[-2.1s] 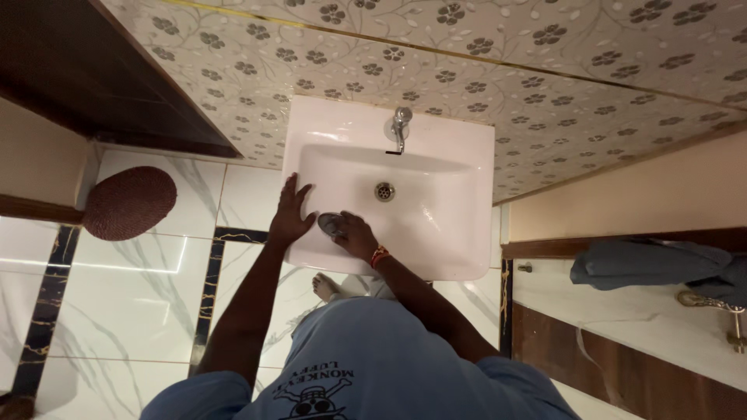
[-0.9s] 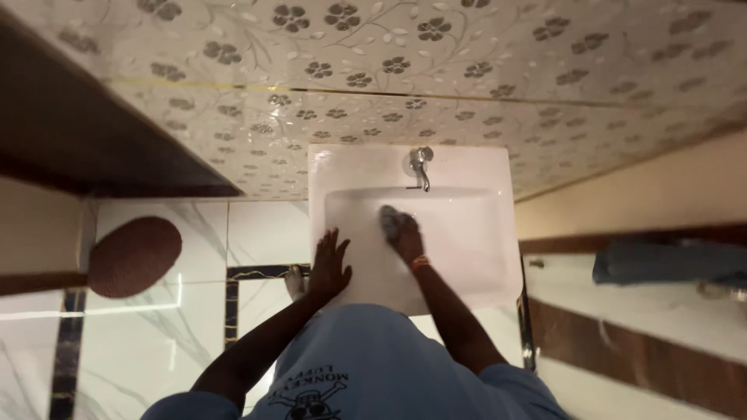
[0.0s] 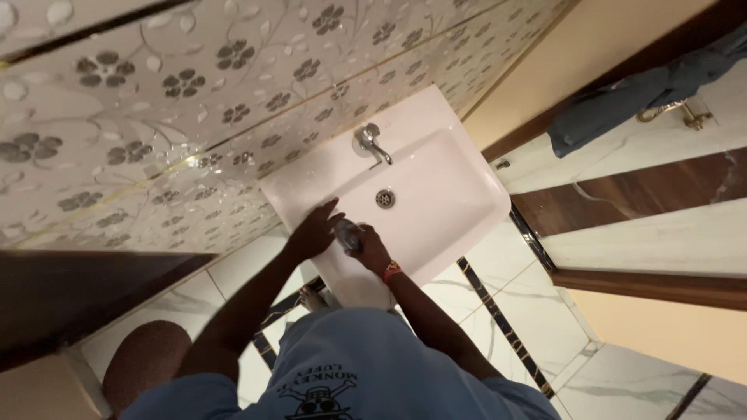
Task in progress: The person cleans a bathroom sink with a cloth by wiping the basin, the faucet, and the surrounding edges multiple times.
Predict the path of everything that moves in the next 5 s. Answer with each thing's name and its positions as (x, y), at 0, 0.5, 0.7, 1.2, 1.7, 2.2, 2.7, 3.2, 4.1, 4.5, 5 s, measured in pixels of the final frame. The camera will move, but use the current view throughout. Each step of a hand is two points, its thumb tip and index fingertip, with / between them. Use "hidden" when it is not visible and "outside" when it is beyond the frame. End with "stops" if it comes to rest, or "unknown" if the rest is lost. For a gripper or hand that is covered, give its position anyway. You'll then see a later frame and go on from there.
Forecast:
gray cleaning cloth: (348, 234) (450, 169) (406, 169) (376, 184) (359, 201) (418, 158) (399, 120) (401, 118) (455, 93) (471, 147) (436, 93)
left hand: (332, 235)/(342, 215) (340, 229)/(345, 209) (341, 226)/(345, 205) (349, 230)/(346, 200) (349, 231)/(352, 201) (348, 229)/(350, 201) (350, 228)/(350, 199) (353, 228)/(354, 199) (354, 225)/(349, 193) stops
right hand: (349, 251)/(352, 229) (447, 176)/(451, 162) (412, 175)/(414, 157) (376, 198)/(377, 184) (360, 209)/(363, 192) (416, 170)/(425, 152) (398, 133)/(405, 113) (401, 134)/(405, 113) (447, 111)/(456, 94) (482, 155)/(478, 139) (441, 113)/(444, 85)

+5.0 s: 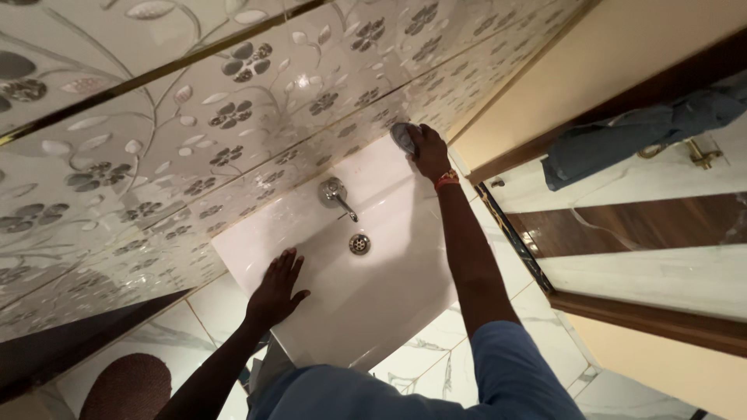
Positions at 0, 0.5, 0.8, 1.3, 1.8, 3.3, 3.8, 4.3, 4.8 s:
gray cleaning cloth: (404, 138) (439, 226) (452, 259) (331, 301) (322, 271) (262, 233) (312, 291) (307, 281) (417, 202)
left hand: (309, 292)/(299, 256) (306, 298)/(296, 262) (303, 299)/(293, 264) (300, 299)/(289, 266) (293, 311)/(290, 284) (292, 326)/(301, 291) (296, 324)/(296, 288) (297, 318)/(295, 281) (303, 308)/(295, 274)
right hand: (411, 158)/(412, 130) (449, 243)/(445, 222) (451, 272)/(455, 257) (324, 319)/(339, 295) (315, 290)/(326, 272) (277, 250)/(264, 232) (308, 304)/(315, 279) (300, 295)/(304, 275) (418, 217)/(420, 204)

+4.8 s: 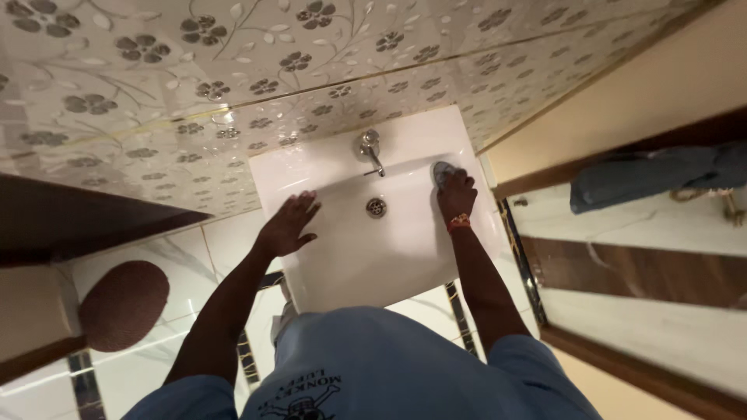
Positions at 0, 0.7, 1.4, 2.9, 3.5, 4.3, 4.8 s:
gray cleaning cloth: (442, 175) (343, 268) (333, 287) (435, 237) (427, 201) (398, 154) (446, 141)
left hand: (315, 238)/(316, 205) (329, 259)/(304, 232) (329, 264)/(309, 240) (438, 263)/(412, 244) (417, 245)/(382, 244) (437, 249)/(411, 265) (437, 249)/(411, 263)
right hand: (439, 190)/(445, 178) (352, 271)/(343, 259) (346, 291)/(337, 285) (445, 246)/(433, 234) (441, 209)/(431, 199) (414, 143)/(404, 154) (463, 140)/(452, 138)

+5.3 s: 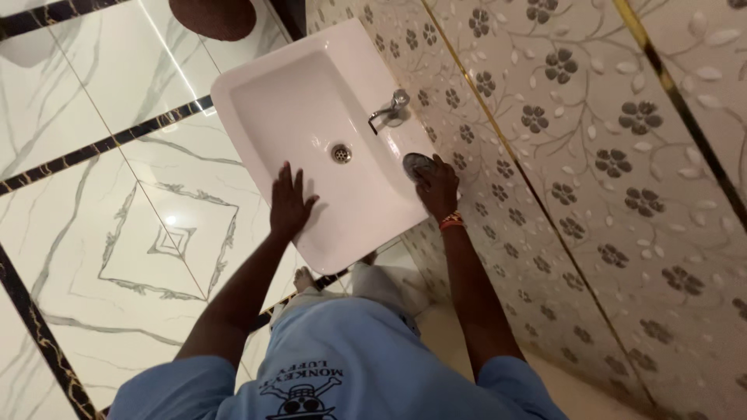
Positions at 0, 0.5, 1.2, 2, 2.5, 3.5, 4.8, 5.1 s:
gray cleaning cloth: (417, 166) (409, 121) (406, 130) (405, 123) (412, 134) (383, 199) (282, 155) (257, 135)
left hand: (318, 196)/(297, 170) (327, 199)/(302, 178) (326, 196)/(301, 177) (327, 196)/(300, 177) (329, 204)/(306, 181) (325, 211)/(308, 189) (269, 217)/(262, 180) (233, 180)/(223, 141)
right hand: (418, 183)/(418, 168) (397, 137)/(409, 119) (402, 149)/(406, 128) (397, 143)/(407, 122) (403, 154)/(410, 134) (381, 216)/(383, 196) (289, 179)/(285, 151) (259, 153)/(257, 116)

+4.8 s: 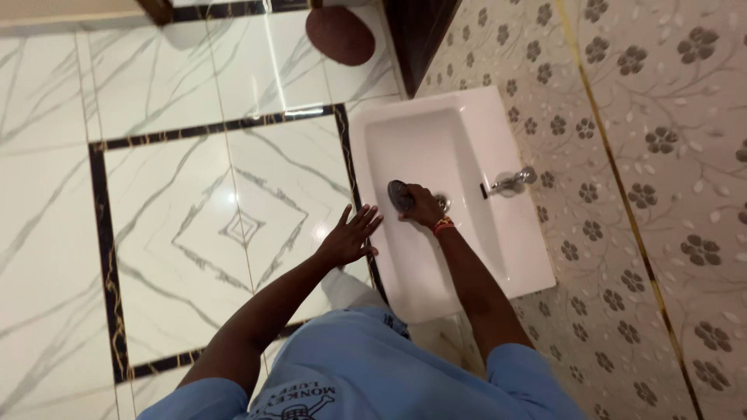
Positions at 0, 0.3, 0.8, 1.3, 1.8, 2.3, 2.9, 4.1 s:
gray cleaning cloth: (399, 195) (382, 171) (390, 140) (415, 164) (460, 236) (444, 125) (450, 228) (460, 159)
left hand: (379, 253)/(379, 216) (359, 210)/(360, 172) (371, 163)/(377, 126) (365, 123)/(389, 96) (407, 124)/(434, 103) (439, 116)/(466, 94) (445, 118)/(475, 114) (444, 120)/(470, 120)
right hand: (399, 219)/(402, 192) (379, 187)/(387, 154) (381, 157)/(394, 124) (398, 168)/(427, 157) (447, 233)/(471, 229) (430, 136)/(448, 121) (441, 224)/(458, 231) (445, 147)/(468, 163)

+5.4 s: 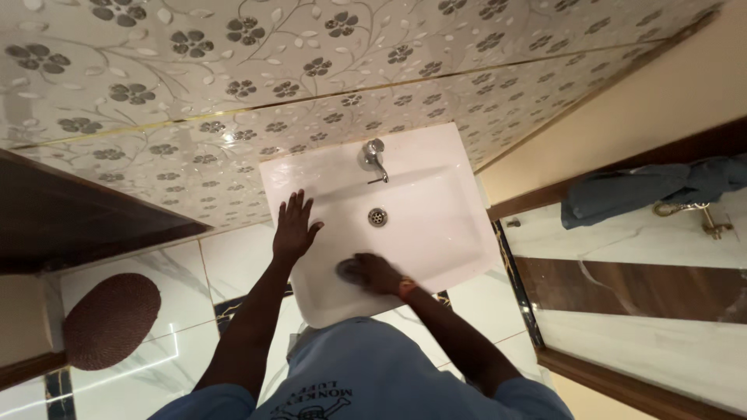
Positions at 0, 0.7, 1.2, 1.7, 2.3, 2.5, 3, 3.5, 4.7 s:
gray cleaning cloth: (350, 271) (431, 183) (403, 141) (404, 148) (398, 146) (429, 134) (460, 148) (470, 173) (399, 267)
left hand: (322, 224)/(308, 200) (323, 222)/(308, 197) (332, 216)/(317, 191) (411, 152)/(387, 131) (409, 150)/(384, 132) (413, 150)/(386, 130) (417, 154)/(387, 131) (418, 166)/(392, 141) (381, 301)/(355, 283)
right hand: (364, 284)/(349, 261) (422, 197)/(436, 179) (400, 159)/(403, 134) (403, 162)/(406, 137) (400, 160)/(400, 136) (427, 151)/(428, 129) (455, 166)/(461, 141) (464, 189)/(471, 165) (402, 277)/(398, 261)

